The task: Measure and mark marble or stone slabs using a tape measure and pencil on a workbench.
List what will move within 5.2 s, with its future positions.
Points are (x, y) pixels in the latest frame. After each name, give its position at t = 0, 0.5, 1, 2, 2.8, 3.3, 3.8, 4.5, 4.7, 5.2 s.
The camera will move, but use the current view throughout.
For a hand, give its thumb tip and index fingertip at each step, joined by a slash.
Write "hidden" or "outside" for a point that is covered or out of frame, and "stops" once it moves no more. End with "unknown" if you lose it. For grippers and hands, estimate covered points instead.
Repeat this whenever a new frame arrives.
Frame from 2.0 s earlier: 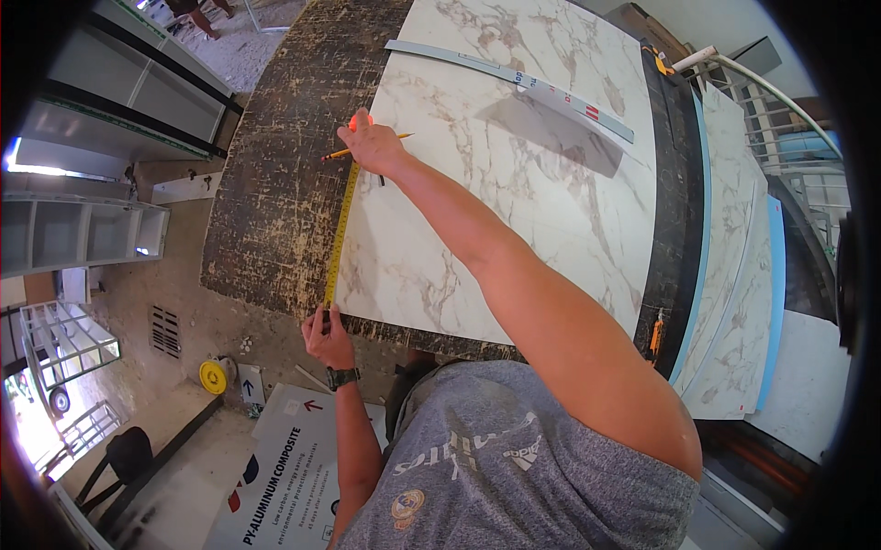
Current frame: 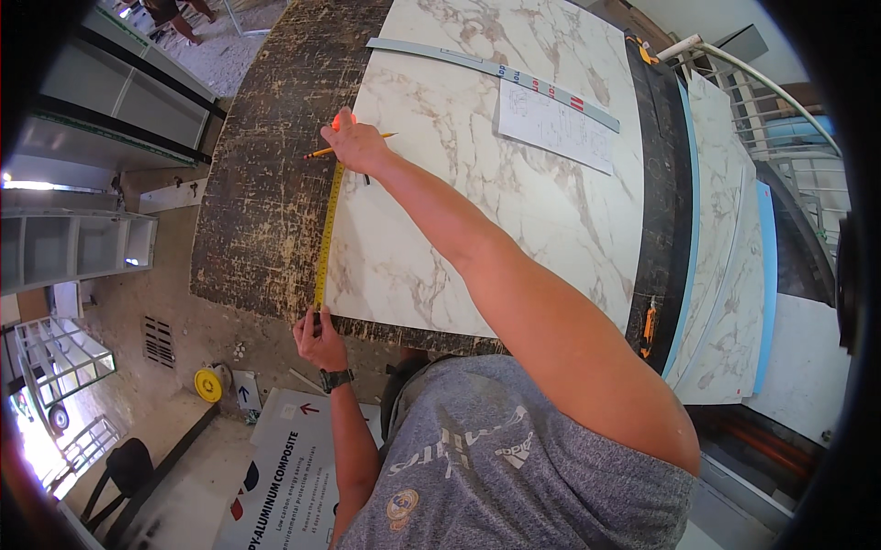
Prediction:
orange tape measure: (343, 122) (340, 124) (336, 126) (435, 286) (527, 377) (497, 371) (505, 353) (530, 335) (535, 316) (539, 311)
yellow pencil: (350, 146) (345, 148) (343, 148) (431, 306) (541, 375) (607, 318) (654, 268) (599, 260) stops
left hand: (324, 310)/(312, 307) (323, 312)/(312, 308) (319, 313)/(309, 310) (407, 341)/(401, 342) (501, 390)/(498, 391) (476, 389)/(474, 395) (483, 369)/(480, 374) (509, 346)/(506, 349) (514, 329)/(510, 331) (520, 320)/(515, 322)
right hand: (340, 144)/(334, 134) (338, 145)/(332, 136) (334, 145)/(329, 137) (432, 312)/(435, 283) (536, 395)/(540, 366) (633, 292)/(629, 296) (650, 254)/(647, 254) (586, 264)/(598, 251) stops

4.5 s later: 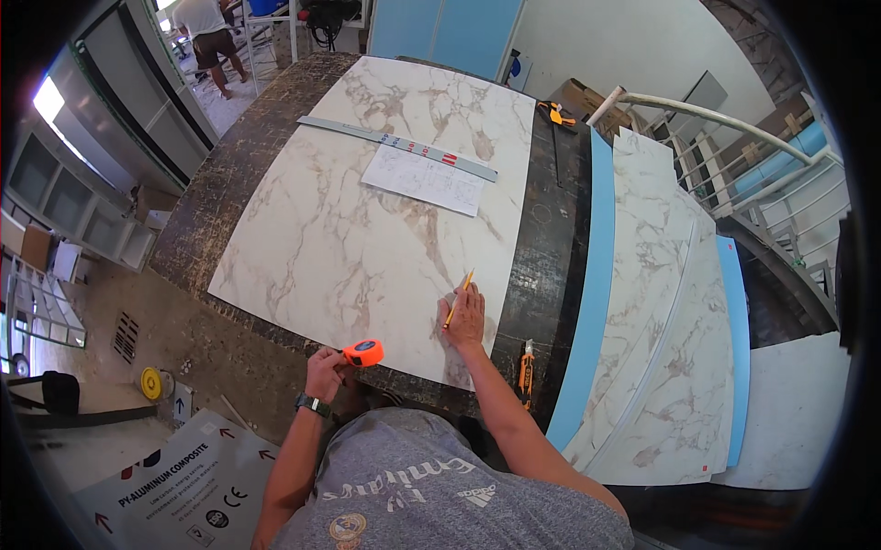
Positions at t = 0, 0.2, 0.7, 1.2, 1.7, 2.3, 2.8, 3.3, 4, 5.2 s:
orange tape measure: (363, 353) (372, 337) (377, 334) (381, 337) (382, 339) (382, 338) (413, 377) (446, 460) (399, 481) (444, 430)
yellow pencil: (458, 298) (458, 298) (458, 298) (457, 300) (456, 297) (458, 299) (422, 383) (447, 457) (409, 481) (459, 424)
left hand: (341, 358)/(335, 358) (348, 344)/(342, 344) (356, 337)/(350, 337) (362, 337)/(356, 337) (366, 339)/(361, 339) (378, 346)/(374, 345) (393, 368)/(388, 368) (339, 237)/(339, 240) (443, 381)/(439, 395) unknown
right hand: (443, 301)/(457, 289) (444, 301)/(458, 290) (443, 301)/(458, 289) (443, 301)/(458, 289) (443, 301)/(457, 289) (447, 299)/(457, 290) (402, 392)/(415, 369) (430, 463)/(442, 444) (392, 476)/(397, 474) (448, 414)/(443, 424)

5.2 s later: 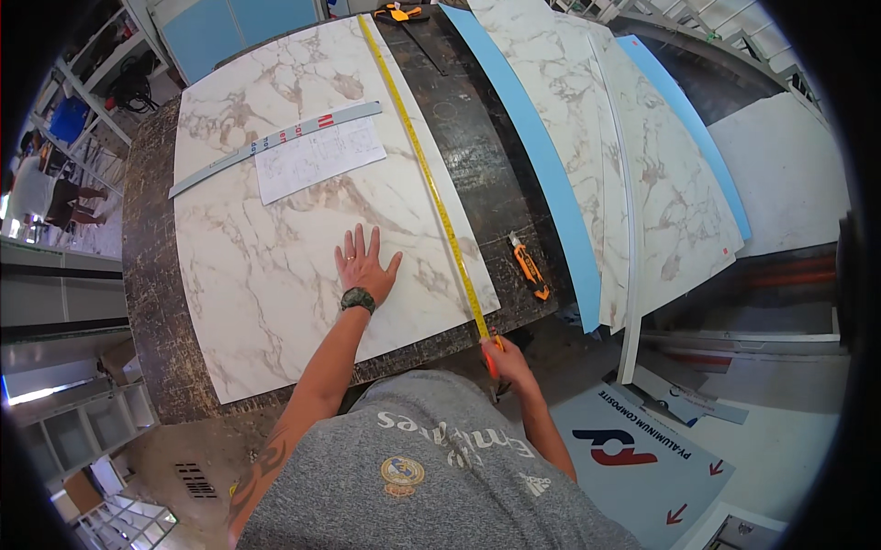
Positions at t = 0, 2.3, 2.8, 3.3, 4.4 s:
orange tape measure: (491, 359) (482, 325) (473, 310) (458, 265) (435, 200)
yellow pencil: (500, 345) (490, 306) (481, 292) (465, 245) (442, 179)
right hand: (486, 344)/(486, 354) (476, 305)/(477, 316) (468, 290)/(469, 301) (452, 247)/(452, 260) (442, 189)/(445, 204)

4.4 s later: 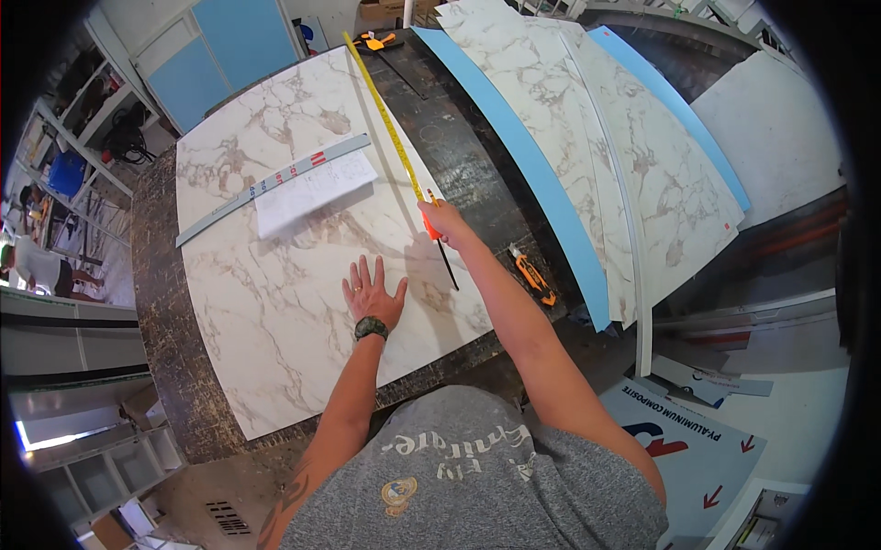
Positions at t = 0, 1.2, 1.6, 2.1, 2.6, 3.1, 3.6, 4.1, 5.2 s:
orange tape measure: (431, 223) (459, 273) (455, 270) (454, 270) (498, 342) (530, 403) (538, 397) stops
yellow pencil: (435, 201) (462, 253) (460, 250) (456, 250) (501, 338) (534, 402) (541, 396) stops
right hand: (436, 211)/(441, 225) (450, 254)/(454, 266) (449, 253)/(452, 265) (445, 251)/(450, 262) (488, 339)/(494, 340) (524, 403)/(524, 403) (531, 397)/(533, 400) (532, 395)/(535, 391) (533, 395)/(538, 387)

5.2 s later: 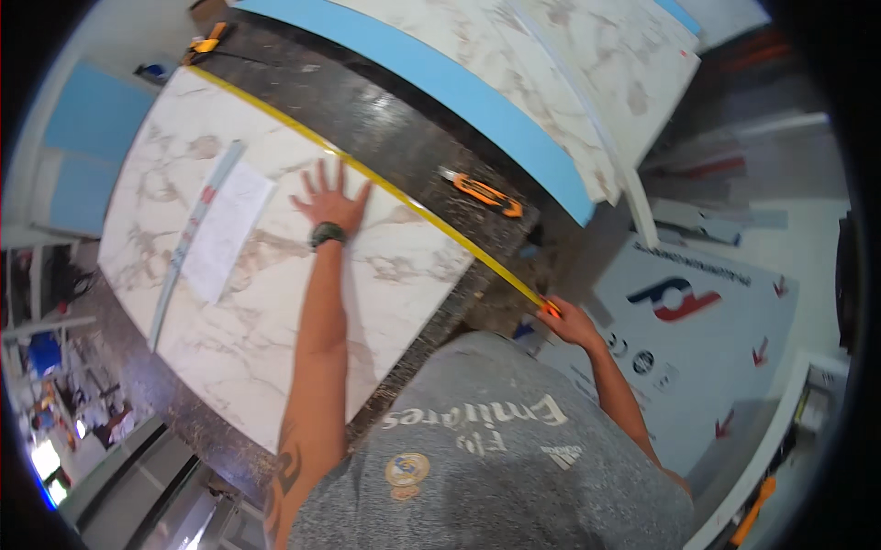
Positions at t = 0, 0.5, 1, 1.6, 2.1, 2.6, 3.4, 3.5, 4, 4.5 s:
left hand: (370, 186)/(340, 161) (374, 183)/(343, 158) (350, 152)/(323, 145) (326, 162)/(323, 160) (335, 167)/(334, 168) (339, 169)/(331, 168) (343, 171)/(318, 155) (343, 169)/(317, 155) unknown
right hand: (541, 315)/(545, 301) (543, 315)/(548, 303) (540, 323)/(540, 317) (532, 327)/(531, 322) (534, 328)/(537, 322) stops

